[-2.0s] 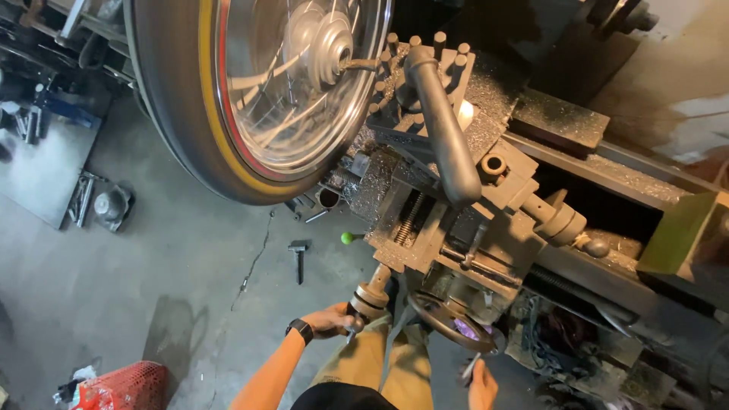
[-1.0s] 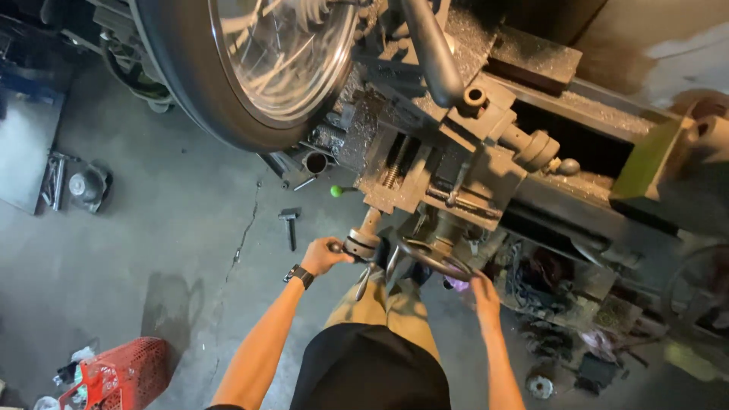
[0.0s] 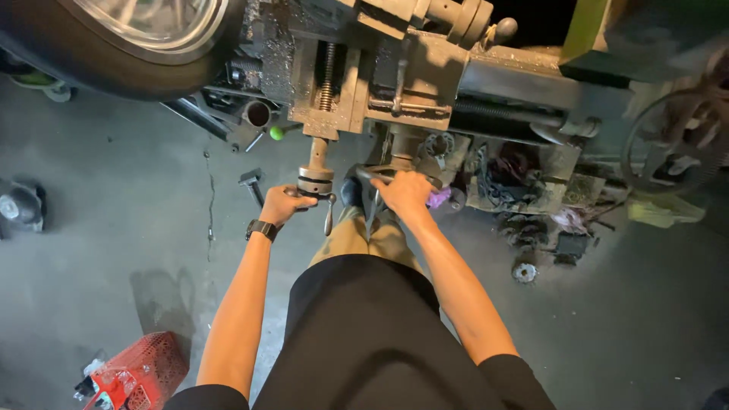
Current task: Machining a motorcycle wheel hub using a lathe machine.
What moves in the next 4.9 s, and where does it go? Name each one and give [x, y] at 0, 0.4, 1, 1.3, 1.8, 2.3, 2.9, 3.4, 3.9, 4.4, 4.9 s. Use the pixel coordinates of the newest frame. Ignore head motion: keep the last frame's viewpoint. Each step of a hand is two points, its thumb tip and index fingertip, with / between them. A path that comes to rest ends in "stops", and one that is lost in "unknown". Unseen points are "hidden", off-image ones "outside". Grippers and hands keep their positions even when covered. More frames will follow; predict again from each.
small cross-slide crank with dial: [314, 186] [314, 186] [313, 186] [315, 185] [311, 186] [310, 187] [312, 187] [308, 186] [311, 194] [306, 192] [319, 201]
large carriage handwheel: [399, 178] [398, 180] [398, 180] [398, 179] [393, 180] [397, 178] [397, 180] [392, 181] [395, 190] [392, 181] [398, 196]
left hand: [314, 201]/[310, 193] [314, 202]/[302, 202] [316, 200]/[302, 202] [318, 199]/[303, 200] [315, 200]/[301, 200] [314, 202]/[297, 204] [315, 203]/[301, 203] [311, 202]/[295, 198] [313, 207]/[321, 225] [300, 225]/[300, 223] [362, 244]/[363, 235]
right hand: [371, 182]/[400, 183] [363, 181]/[389, 182] [363, 181]/[390, 182] [364, 182]/[390, 184] [406, 171]/[421, 178] [402, 193]/[425, 181] [386, 192]/[414, 184] [418, 175]/[421, 170] [429, 190]/[433, 189] [395, 213]/[396, 214] [400, 227]/[405, 226]

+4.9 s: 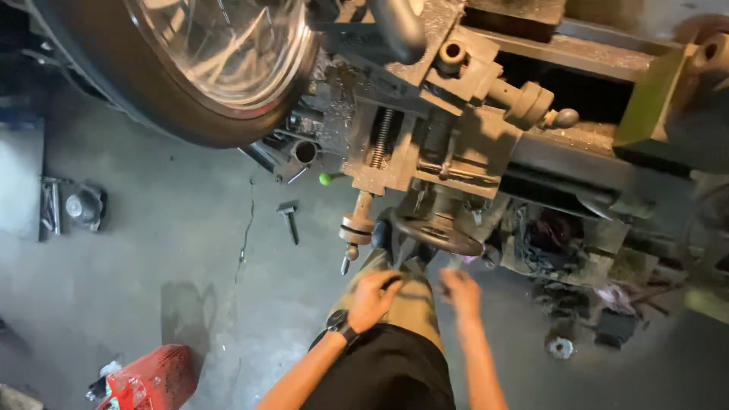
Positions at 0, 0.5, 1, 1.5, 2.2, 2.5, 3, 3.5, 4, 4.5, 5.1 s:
brass cylindrical drift: hidden hidden hidden [193, 73] [216, 102] [141, 175] outside [257, 67] [272, 61] [323, 64] [366, 49]
small dark metal ring: [391, 281] [405, 275] [317, 244] [201, 211] [306, 248] [321, 236] [300, 161] [317, 197] [329, 204] [305, 200] [275, 199]
lathe switch lever with pale tip: hidden hidden [213, 165] [150, 114] stops
left hand: [399, 287]/[400, 277] [412, 269]/[417, 264] [241, 157]/[248, 157] [235, 148]/[255, 148] [306, 153]/[304, 159] [286, 223]/[293, 218] [310, 221]/[307, 175] [328, 209]/[330, 184] [342, 213]/[345, 192] [315, 209]/[324, 188] [280, 207]/[293, 190]
right hand: [436, 270]/[440, 269] [493, 285]/[490, 285] [318, 244]/[316, 240] [192, 212]/[197, 210] [297, 241]/[305, 240] [311, 229]/[324, 239] [330, 165]/[349, 152] [374, 90]/outside [380, 88]/outside [410, 92]/outside [424, 85]/outside

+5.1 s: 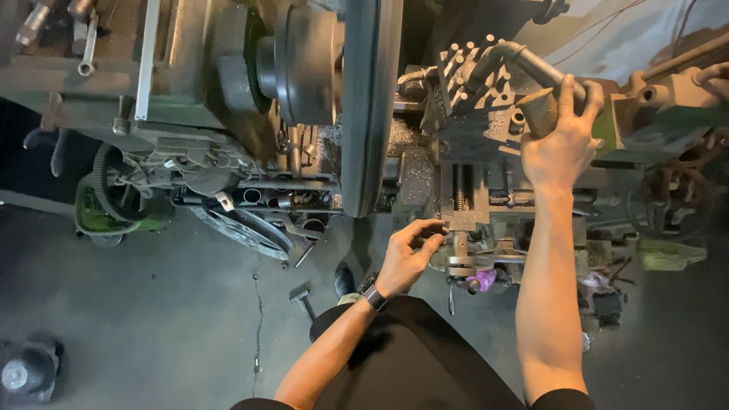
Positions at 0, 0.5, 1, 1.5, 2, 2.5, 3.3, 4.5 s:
spoked motorcycle wheel: [370, 85] [370, 85] [370, 85] [370, 85] [370, 85] [370, 85] [362, 94] [385, 81]
brass cylindrical drift: [539, 113] [542, 112] [540, 110] [542, 110] [536, 124] [503, 220] outside [667, 96]
small dark metal ring: [429, 235] [432, 232] [431, 230] [430, 230] [426, 227] [438, 216] hidden hidden
left hand: [440, 238]/[443, 223] [441, 236]/[445, 222] [440, 233]/[444, 222] [439, 232]/[443, 222] [436, 229]/[441, 220] [445, 214]/[448, 204] [328, 43]/[316, 18] [374, 36]/outside
right hand: [528, 133]/[567, 76] [531, 132]/[571, 75] [531, 132]/[568, 72] [532, 130]/[572, 72] [527, 141]/[550, 99] [440, 228]/[445, 220] [435, 222]/[436, 224] [419, 224]/[421, 230]

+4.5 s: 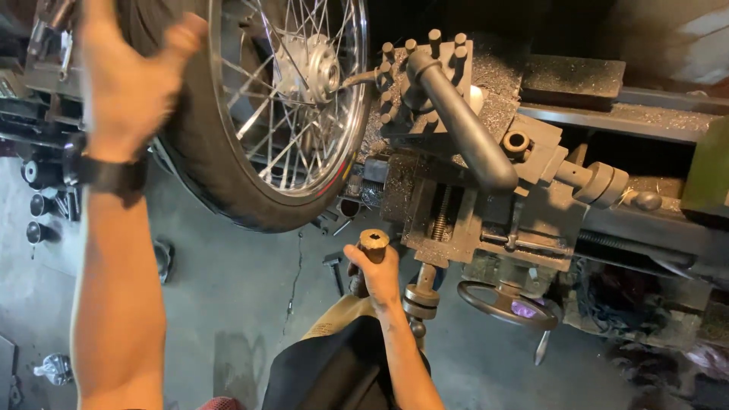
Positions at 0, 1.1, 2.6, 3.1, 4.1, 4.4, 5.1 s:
spoked motorcycle wheel: [268, 80] [226, 62] [226, 62] [226, 62] [226, 62] [226, 62] [182, 63]
brass cylindrical drift: [368, 257] [13, 168] [141, 40] [244, 200] [315, 174] [313, 168] [306, 154]
small dark metal ring: hidden hidden hidden hidden [273, 275] [306, 277] [304, 262]
left hand: [182, 34]/outside [286, 143]/[306, 133] [315, 152]/[337, 155] [296, 204]/[316, 206] [340, 186]/[324, 171] [310, 228]/[307, 215] [189, 146]/[143, 113]
right hand: [348, 249]/[355, 254] [138, 237]/[159, 194] [184, 50]/[195, 41] [277, 192]/[285, 193] [260, 269]/[279, 264] [291, 275]/[302, 263] [288, 259]/[289, 252]

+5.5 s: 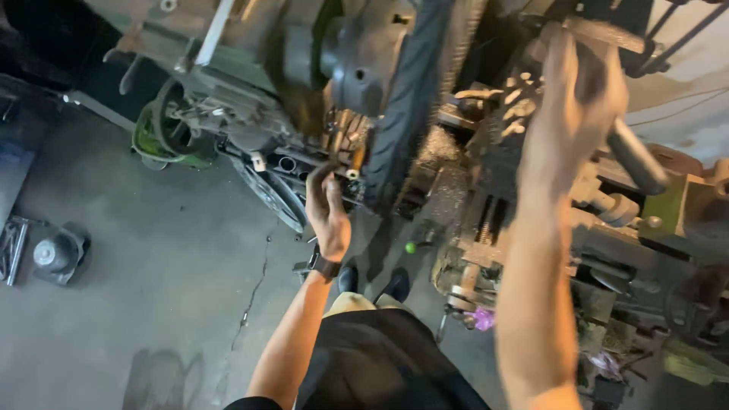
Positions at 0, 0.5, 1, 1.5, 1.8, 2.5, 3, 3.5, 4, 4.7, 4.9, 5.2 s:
spoked motorcycle wheel: [419, 91] [408, 136] [341, 117] stops
small cross-slide crank with dial: [460, 302] [460, 302] [460, 302] [460, 302] [466, 295] [450, 288] [444, 288] [444, 286] [447, 288] [444, 308] stops
large carriage handwheel: [519, 308] [519, 308] [519, 308] [519, 308] [519, 308] [511, 297] [496, 295] [498, 295] [499, 296] [492, 314] [491, 310] [522, 293]
small dark metal ring: [402, 280] [391, 297] [382, 312] [487, 330] [527, 330] hidden hidden hidden hidden hidden hidden [480, 351]
lathe switch lever with pale tip: [259, 162] [263, 168] [233, 178] hidden hidden hidden hidden hidden hidden hidden hidden hidden
left hand: [332, 181]/[328, 165] [261, 176]/[272, 183] [235, 171]/[244, 178] [380, 290]/[376, 285] [430, 313]/[416, 302] [415, 295]/[412, 293] [417, 294]/[416, 301] [420, 295]/[419, 299] [426, 295]/[427, 305] [436, 331]/[431, 319] [434, 329]/[431, 318] [438, 325]/[436, 317]
right hand: [549, 84]/[552, 91] [369, 139]/[424, 125] [375, 308]/[384, 299] [482, 322]/[479, 317] [524, 326]/[523, 323] [514, 325]/[518, 324] [504, 323]/[504, 323] [503, 323]/[501, 323] [509, 325]/[498, 326] [451, 316]/[451, 314] [491, 336]/[487, 339] [490, 336]/[475, 344]

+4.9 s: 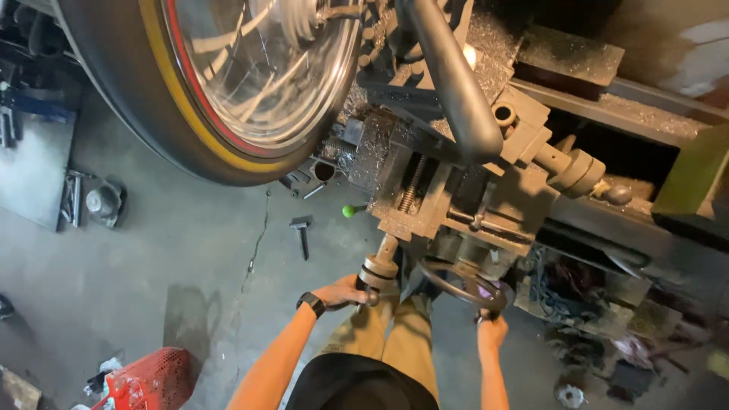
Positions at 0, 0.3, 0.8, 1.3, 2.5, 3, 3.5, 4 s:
small cross-slide crank with dial: [376, 276] [378, 276] [370, 253] [401, 280] hidden hidden hidden [383, 254]
large carriage handwheel: [462, 284] [465, 274] [465, 274] [465, 274] [465, 274] [465, 274] [465, 274] [469, 267]
steel T-handle wrench: [483, 225] [483, 225] [483, 225] [484, 212] [562, 68] [666, 161] [489, 204] [482, 210]
small dark metal ring: hidden [449, 325] [434, 312] hidden hidden hidden hidden hidden
left hand: [366, 301]/[380, 287] [370, 297]/[382, 287] [360, 284]/[363, 284] [443, 311]/[441, 291] [605, 173]/[577, 131] [597, 177]/[569, 134] [465, 229]/[470, 205] [376, 271]/[376, 261]
right hand: [484, 308]/[482, 310] [462, 312]/[447, 317] [431, 292]/[436, 298] [469, 216]/[476, 196] [562, 59]/[551, 65] [651, 156]/[645, 154] [468, 203]/[474, 189] [502, 271]/[518, 272]

